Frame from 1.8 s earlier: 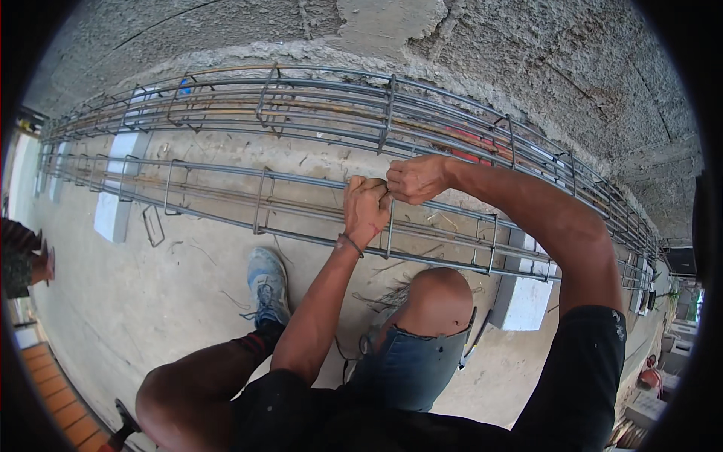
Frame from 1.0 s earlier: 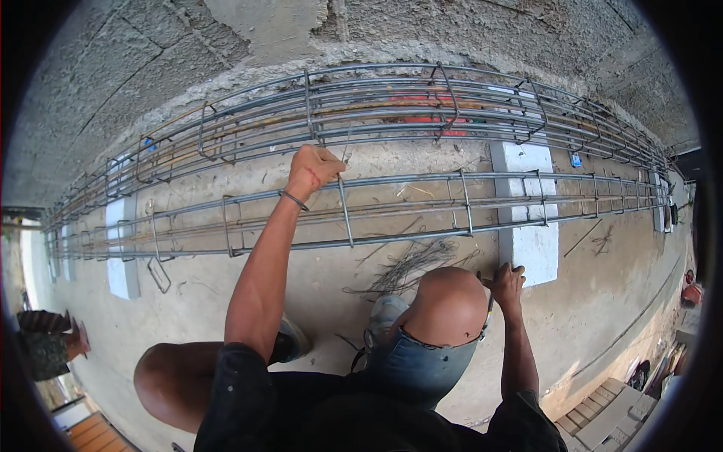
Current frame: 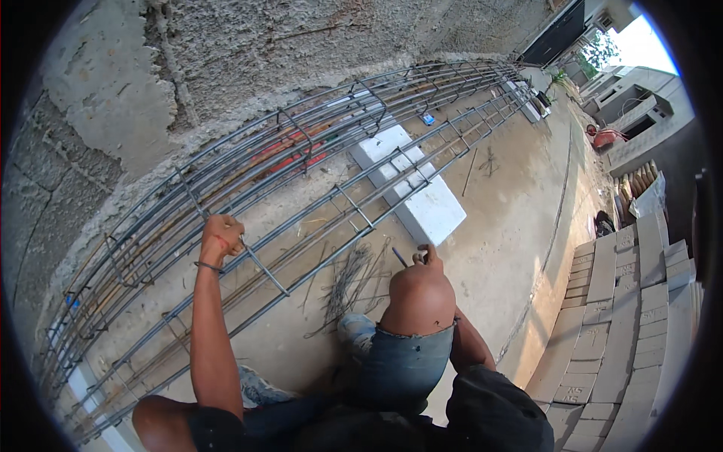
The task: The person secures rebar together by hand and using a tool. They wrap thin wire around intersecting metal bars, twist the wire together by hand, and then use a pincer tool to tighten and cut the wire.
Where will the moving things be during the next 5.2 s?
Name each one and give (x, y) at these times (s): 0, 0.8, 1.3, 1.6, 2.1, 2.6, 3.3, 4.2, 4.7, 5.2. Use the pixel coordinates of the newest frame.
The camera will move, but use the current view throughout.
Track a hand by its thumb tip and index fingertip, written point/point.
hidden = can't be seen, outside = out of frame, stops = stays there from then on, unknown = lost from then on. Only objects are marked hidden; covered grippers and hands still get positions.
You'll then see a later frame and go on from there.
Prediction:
pincers with dark blue and yellow handles: (404, 261) (412, 182) (234, 217) (208, 222) (193, 223) (160, 223) (172, 206) (169, 194) (186, 207) (174, 220)
thin tie wire: (242, 243) (254, 234) (261, 235) (262, 233) (257, 231) (250, 244) hidden hidden hidden hidden
left hand: (241, 226)/(239, 230) (252, 223)/(251, 226) (262, 224)/(262, 224) (261, 221)/(261, 221) (256, 225)/(258, 220) (259, 218)/(263, 222) (255, 206)/(251, 218) (251, 197)/(241, 203) (244, 201)/(245, 199) (239, 211)/(231, 211)
right hand: (410, 258)/(416, 250) (489, 146)/(459, 140) (299, 148)/(284, 151) (282, 149)/(265, 155) (254, 147)/(251, 164) (206, 185)/(219, 195) (178, 174)/(200, 163) (176, 178)/(191, 178) (188, 201)/(195, 186) (175, 182)/(194, 189)

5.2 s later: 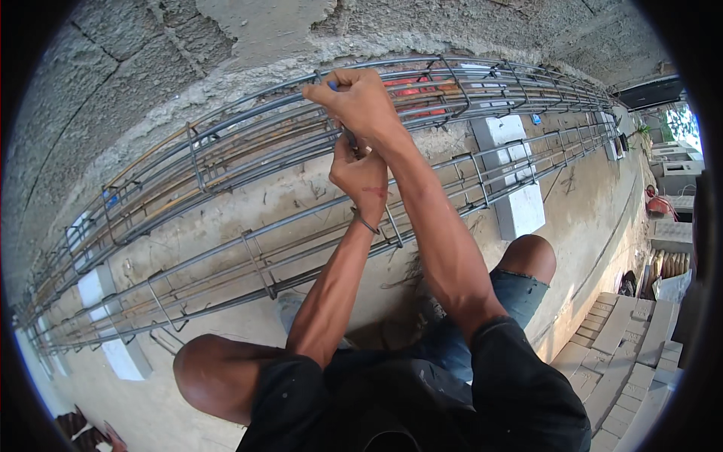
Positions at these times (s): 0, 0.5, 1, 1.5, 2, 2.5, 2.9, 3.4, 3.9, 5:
pincers with dark blue and yellow handles: (352, 138) (384, 132) (362, 145) (377, 121) (423, 141) (392, 117) (396, 140) (379, 123) (403, 149) (470, 153)
left hand: (378, 144)/(365, 140) (398, 141)/(392, 138) (391, 152)/(363, 138) (389, 131)/(382, 123) (418, 172)/(375, 146) (387, 139)/(372, 142) (400, 153)/(377, 142) (383, 146)/(370, 144) (398, 163)/(388, 143) (398, 132)/(404, 132)
right hand: (319, 87)/(338, 102) (353, 137)/(349, 129) (326, 99)/(334, 115) (335, 130)/(339, 110) (422, 147)/(394, 160) (333, 106)/(354, 86) (391, 115)/(363, 130) (339, 113)/(399, 80) (390, 153)/(374, 126) (474, 47)/(459, 69)

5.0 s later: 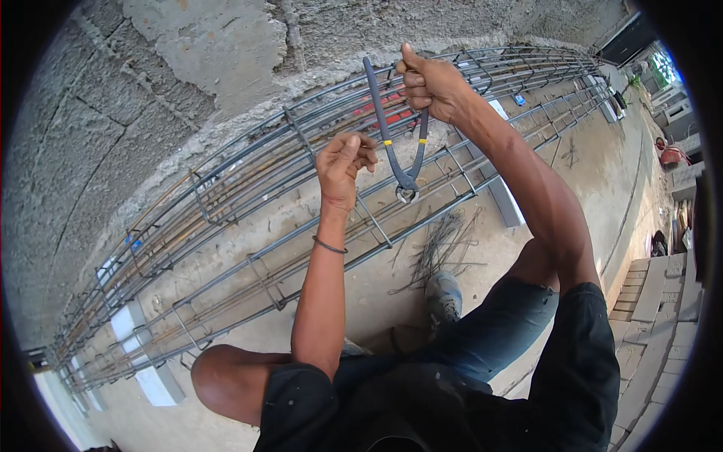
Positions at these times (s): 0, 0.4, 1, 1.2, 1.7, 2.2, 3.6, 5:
pincers with dark blue and yellow handles: (402, 138) (526, 224) (504, 284) (504, 284) (515, 271) stops
thin tie wire: hidden (349, 181) (369, 152) (368, 155) hidden hidden hidden hidden
thin tie wire: hidden hidden hidden hidden hidden (443, 255) (404, 242) (380, 248)
left hand: (357, 141)/(366, 141) (350, 171)/(346, 167) (360, 170)/(355, 171) (358, 171)/(354, 172) (390, 164)/(391, 159) (417, 260)/(422, 253) (387, 249)/(376, 247) (368, 243)/(366, 243)
right hand: (406, 48)/(399, 72) (512, 159)/(509, 185) (500, 270)/(502, 264) (498, 272)/(500, 266) (496, 219)/(488, 215) (452, 239)/(445, 242) (427, 245)/(423, 246) (395, 248)/(393, 252)

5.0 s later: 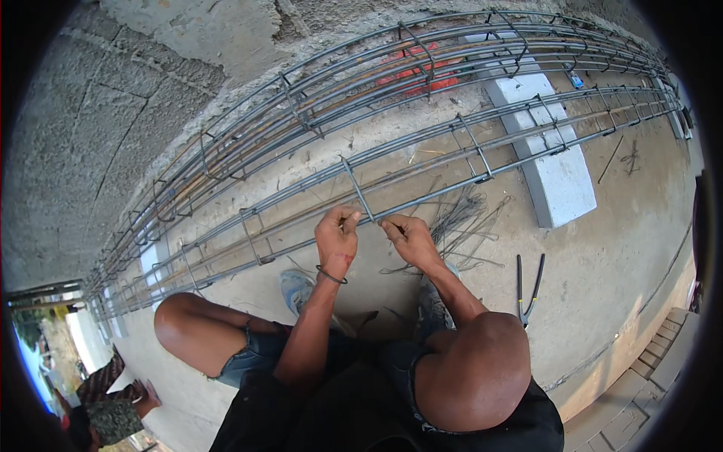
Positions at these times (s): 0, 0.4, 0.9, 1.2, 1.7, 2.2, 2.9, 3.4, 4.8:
thin tie wire: (371, 221) (373, 225) (371, 227) (374, 226) (371, 222) (393, 225) (376, 219) (379, 223) (373, 224)
left hand: (357, 215)/(356, 214) (369, 230)/(367, 230) (370, 234)/(362, 233) (372, 230)/(361, 219) (353, 204)/(345, 201) (371, 235)/(374, 236) (378, 226)/(381, 227) (373, 225)/(382, 224) (374, 220)/(378, 231)
right hand: (386, 224)/(387, 228) (382, 223)/(384, 235) (383, 224)/(380, 233) (384, 224)/(385, 233) (393, 230)/(393, 230) (450, 194)/(453, 198) (395, 206)/(396, 207) (397, 223)/(395, 222) (383, 231)/(383, 222)

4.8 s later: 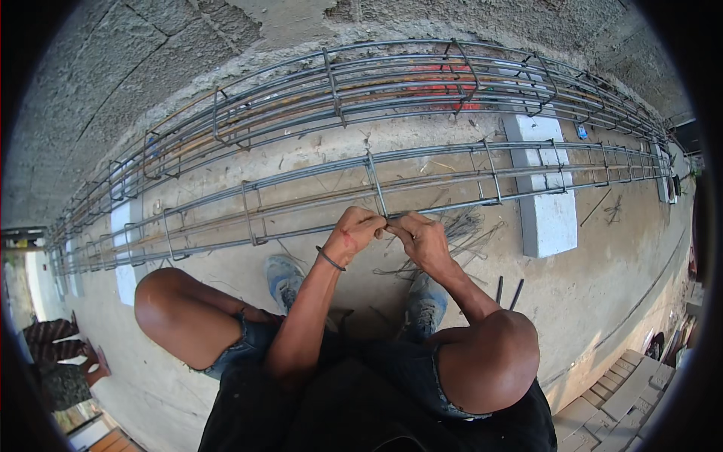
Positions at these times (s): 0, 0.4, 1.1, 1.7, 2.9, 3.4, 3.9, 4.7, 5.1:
pincers with dark blue and yellow handles: (507, 296) (507, 296) (507, 296) (507, 296) (504, 305) (581, 260) (435, 288) (429, 281) (457, 256)
left hand: (385, 220)/(385, 231) (383, 230)/(386, 227) (405, 243)/(399, 229) (380, 229)/(390, 228) (389, 223)/(387, 225) (397, 228)/(398, 230) (435, 257)/(448, 266) (430, 255)/(440, 268) (400, 242)/(404, 242)
right hand: (393, 232)/(394, 224) (395, 218)/(396, 215) (399, 206)/(402, 231) (399, 222)/(402, 216) (491, 313)/(510, 302) (603, 245)/(595, 243) (461, 332)/(432, 315) (428, 335)/(417, 320) (486, 289)/(454, 265)

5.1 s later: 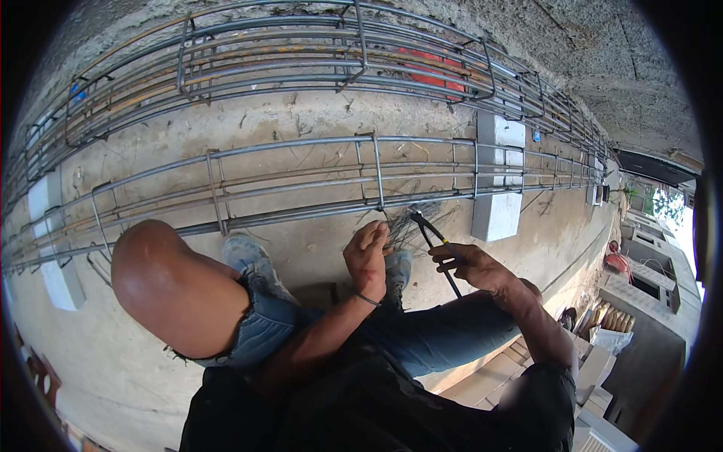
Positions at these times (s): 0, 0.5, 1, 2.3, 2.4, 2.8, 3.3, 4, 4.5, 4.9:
pincers with dark blue and yellow handles: (437, 245) (416, 252) (419, 253) (436, 239) (445, 239) (450, 251) (448, 236) (441, 237) (449, 238) (449, 262)
left hand: (383, 227)/(381, 224) (391, 224)/(386, 220) (392, 227)/(391, 221) (420, 203)/(432, 214) (428, 206)/(443, 218) (433, 215)/(434, 228) (430, 209)/(442, 214) (420, 198)/(420, 221) (432, 198)/(440, 214) (432, 205)/(432, 226)
right hand: (460, 276)/(433, 252) (442, 282)/(411, 262) (434, 288)/(417, 273) (461, 283)/(455, 285) (482, 279)/(469, 269) (465, 290)/(477, 258) (480, 263)/(473, 252) (461, 267)/(470, 263) (485, 260)/(482, 237) (459, 271)/(443, 282)

